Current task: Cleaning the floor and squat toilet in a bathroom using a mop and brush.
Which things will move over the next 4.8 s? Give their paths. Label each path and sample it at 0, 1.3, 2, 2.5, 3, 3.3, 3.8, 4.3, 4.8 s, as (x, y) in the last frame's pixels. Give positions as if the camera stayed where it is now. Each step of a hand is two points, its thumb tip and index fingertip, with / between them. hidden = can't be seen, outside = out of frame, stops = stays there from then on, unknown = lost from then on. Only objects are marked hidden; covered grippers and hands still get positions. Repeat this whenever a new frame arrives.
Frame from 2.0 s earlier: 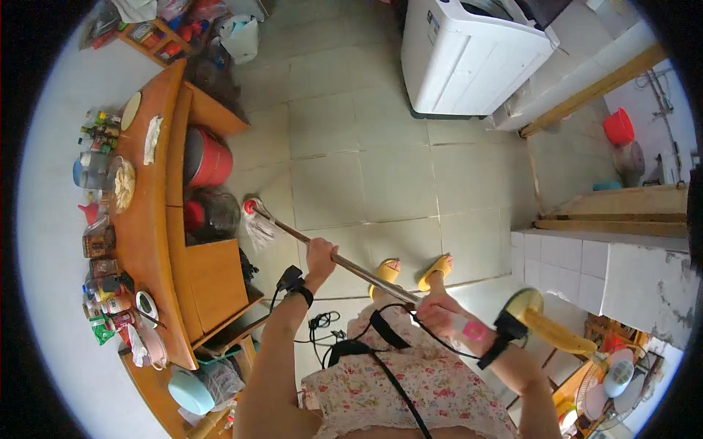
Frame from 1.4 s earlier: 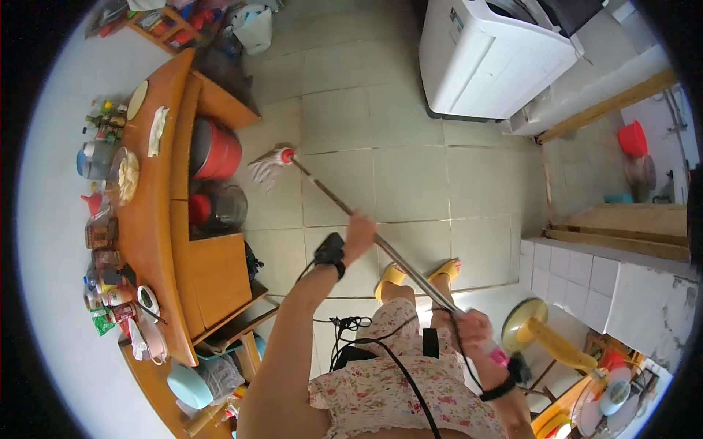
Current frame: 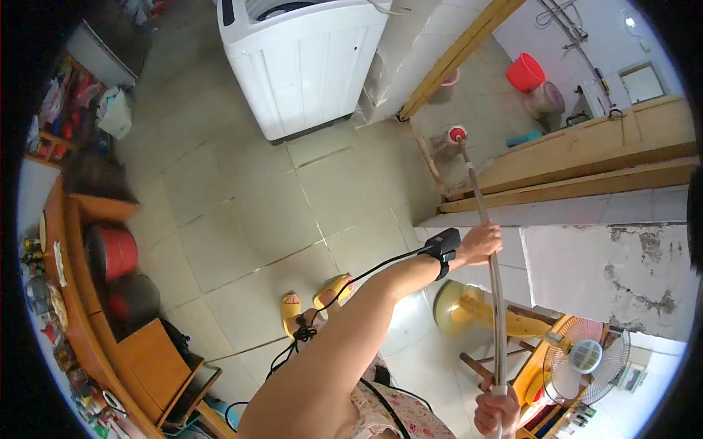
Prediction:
string mop with metal handle: (483, 214) (122, 270) (116, 303) (183, 286) (435, 235) (453, 196) (189, 228) (105, 275) (111, 282)
left hand: (501, 248)/(494, 248) (162, 256)/(160, 256) (148, 276)/(150, 282) (256, 245)/(254, 256) (448, 213)/(442, 217) (475, 176)/(466, 183) (298, 198)/(299, 189) (141, 242)/(141, 244) (140, 244)/(141, 249)
right hand: (492, 395)/(488, 383) (162, 330)/(165, 321) (125, 339)/(123, 332) (228, 407)/(255, 404) (471, 322)/(482, 317) (490, 315)/(520, 305) unknown

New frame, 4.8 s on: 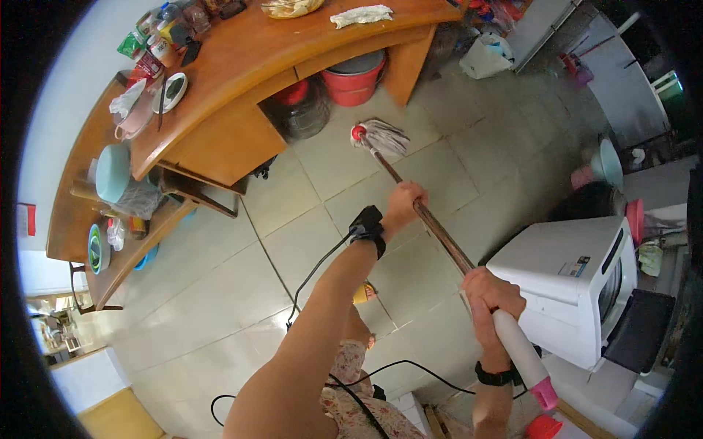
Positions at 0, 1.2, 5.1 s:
string mop with metal handle: (397, 178) (425, 284) (602, 437)
left hand: (425, 199)/(419, 202) (442, 287)/(443, 287) unknown
right hand: (475, 301)/(485, 313) (500, 423)/(508, 424) unknown

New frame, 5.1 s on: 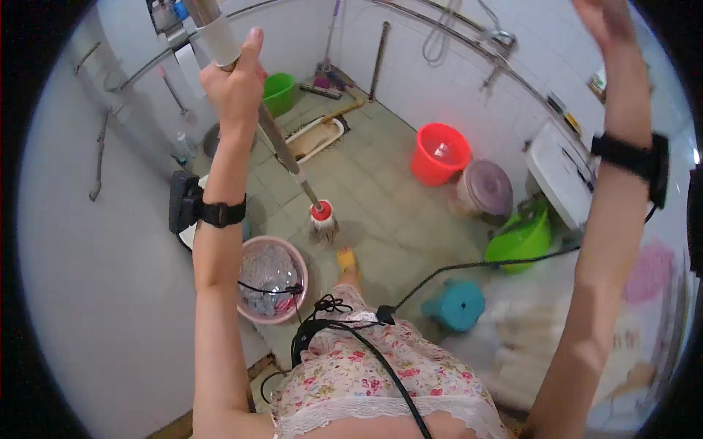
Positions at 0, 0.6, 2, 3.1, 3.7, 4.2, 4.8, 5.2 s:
string mop with metal handle: (280, 148) (276, 43) (306, 174) (319, 245) (317, 243) (318, 246) (317, 254) (317, 236)
left hand: (260, 34)/(258, 65) (245, 13)/(248, 26) (282, 170)/(292, 173) (342, 243)/(341, 248) (344, 243)/(342, 249) (346, 245)/(342, 251) (346, 252)/(342, 257) (342, 237)/(340, 243)

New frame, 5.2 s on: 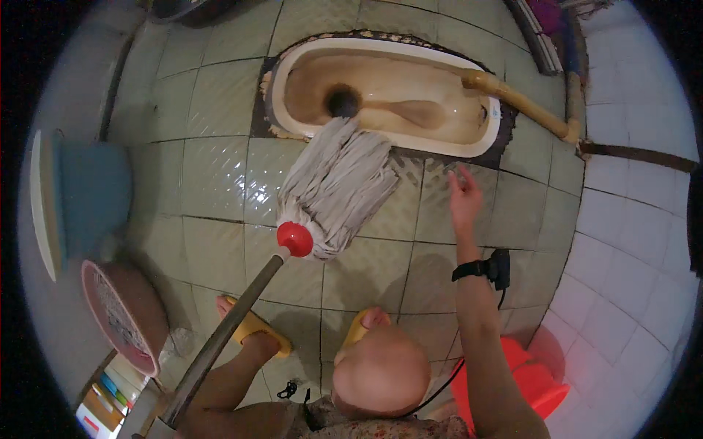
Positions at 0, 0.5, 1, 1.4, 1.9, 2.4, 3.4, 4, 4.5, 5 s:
string mop with metal handle: (253, 293) (261, 297) (268, 298) (274, 297) (277, 298) (272, 297) (274, 293) (266, 294) (276, 299) (292, 305)
left hand: (274, 348)/(269, 344) (275, 350)/(269, 344) (249, 314)/(244, 308) (248, 314)/(243, 308) (243, 329)/(239, 322) (243, 304)/(238, 298) (279, 343)/(279, 337) (258, 323)/(255, 317) (230, 298)/(227, 298) (233, 300)/(228, 300)
right hand: (452, 175)/(463, 167) (395, 176)/(398, 169) (318, 210)/(324, 206) (319, 207)/(327, 205) (376, 166)/(378, 164) (451, 123)/(451, 124) (464, 166)/(474, 164) (452, 159)/(460, 158) (347, 145)/(349, 141) (305, 167)/(309, 162)

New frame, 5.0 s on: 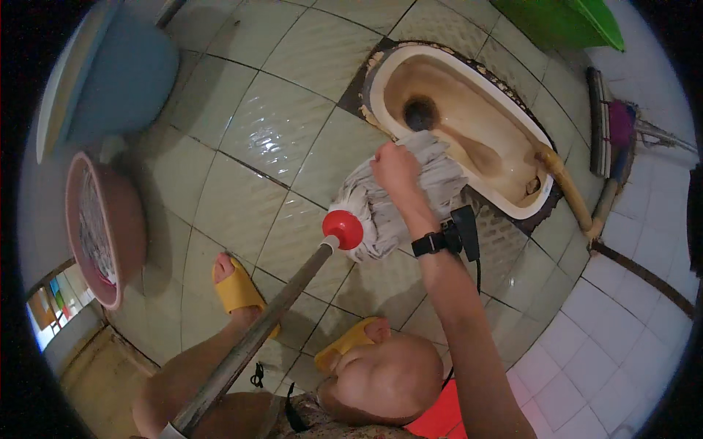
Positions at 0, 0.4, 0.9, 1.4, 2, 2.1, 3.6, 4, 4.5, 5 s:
string mop with metal handle: (293, 289) (297, 288) (292, 290) (287, 278) (268, 269) (269, 269) (266, 372) (278, 334) (258, 290) (259, 285)
left hand: (230, 262)/(225, 259) (234, 263)/(224, 255) (227, 258)/(230, 260) (228, 256)/(225, 254) (247, 304)/(243, 297) (253, 318)/(250, 312) unknown
right hand: (375, 161)/(380, 157) (380, 159)/(383, 157) (416, 144)/(417, 143) (514, 185)/(513, 187) (495, 209)/(500, 209) (496, 213)/(501, 212) (501, 277)/(500, 273) (490, 258)/(489, 252) (455, 251)/(456, 245) (443, 244)/(445, 236)

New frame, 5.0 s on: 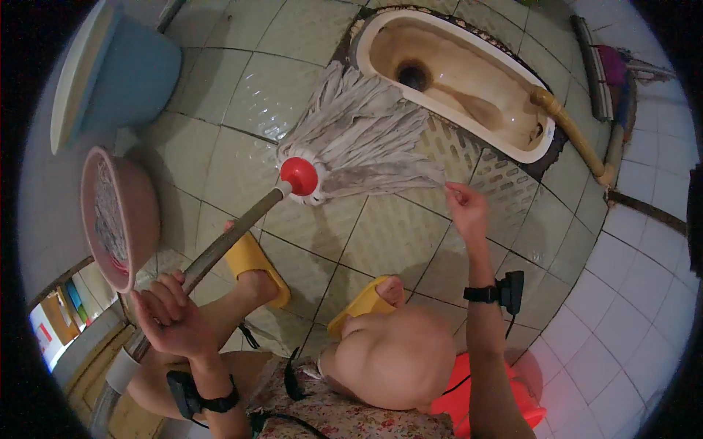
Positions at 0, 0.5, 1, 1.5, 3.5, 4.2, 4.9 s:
string mop with metal handle: (248, 221) (250, 221) (253, 218) (251, 220) (252, 214) (253, 213) (259, 211)
left hand: (133, 295)/(161, 323) (135, 298)/(161, 322) (134, 299)/(161, 326) (136, 299)/(165, 327) (143, 308)/(175, 335) (144, 308)/(176, 336) (145, 315)/(172, 328)
right hand: (449, 192)/(450, 185) (448, 195)/(451, 188) (433, 185)/(436, 174) (428, 182)/(429, 178) (381, 122)/(379, 116) (389, 120)/(389, 114) (471, 124)/(471, 121)

